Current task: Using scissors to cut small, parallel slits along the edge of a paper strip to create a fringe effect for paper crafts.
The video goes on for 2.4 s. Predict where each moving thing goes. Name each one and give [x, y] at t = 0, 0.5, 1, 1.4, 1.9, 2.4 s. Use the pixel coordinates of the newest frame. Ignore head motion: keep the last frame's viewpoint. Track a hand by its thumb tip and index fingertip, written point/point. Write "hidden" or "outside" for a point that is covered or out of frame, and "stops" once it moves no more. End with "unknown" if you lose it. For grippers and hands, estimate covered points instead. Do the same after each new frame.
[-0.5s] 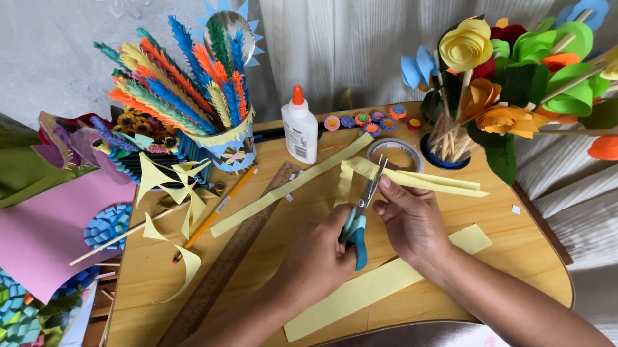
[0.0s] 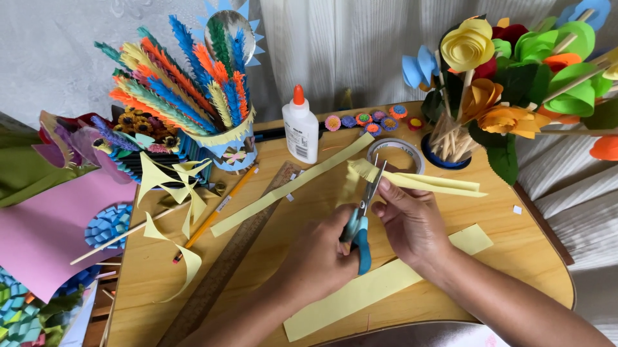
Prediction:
folded yellow paper strip with fringe: [402, 179] [402, 178] [403, 178] [402, 180] [405, 189] [399, 194]
left hand: [355, 250]/[367, 222] [356, 250]/[370, 222] [348, 252]/[353, 241] [348, 257]/[348, 245] [343, 260]/[349, 241] [343, 258]/[349, 235]
right hand: [382, 183]/[382, 172] [384, 182]/[387, 172] [386, 183]/[393, 171] [393, 184]/[390, 176] [381, 188]/[388, 182] [375, 198]/[380, 190]

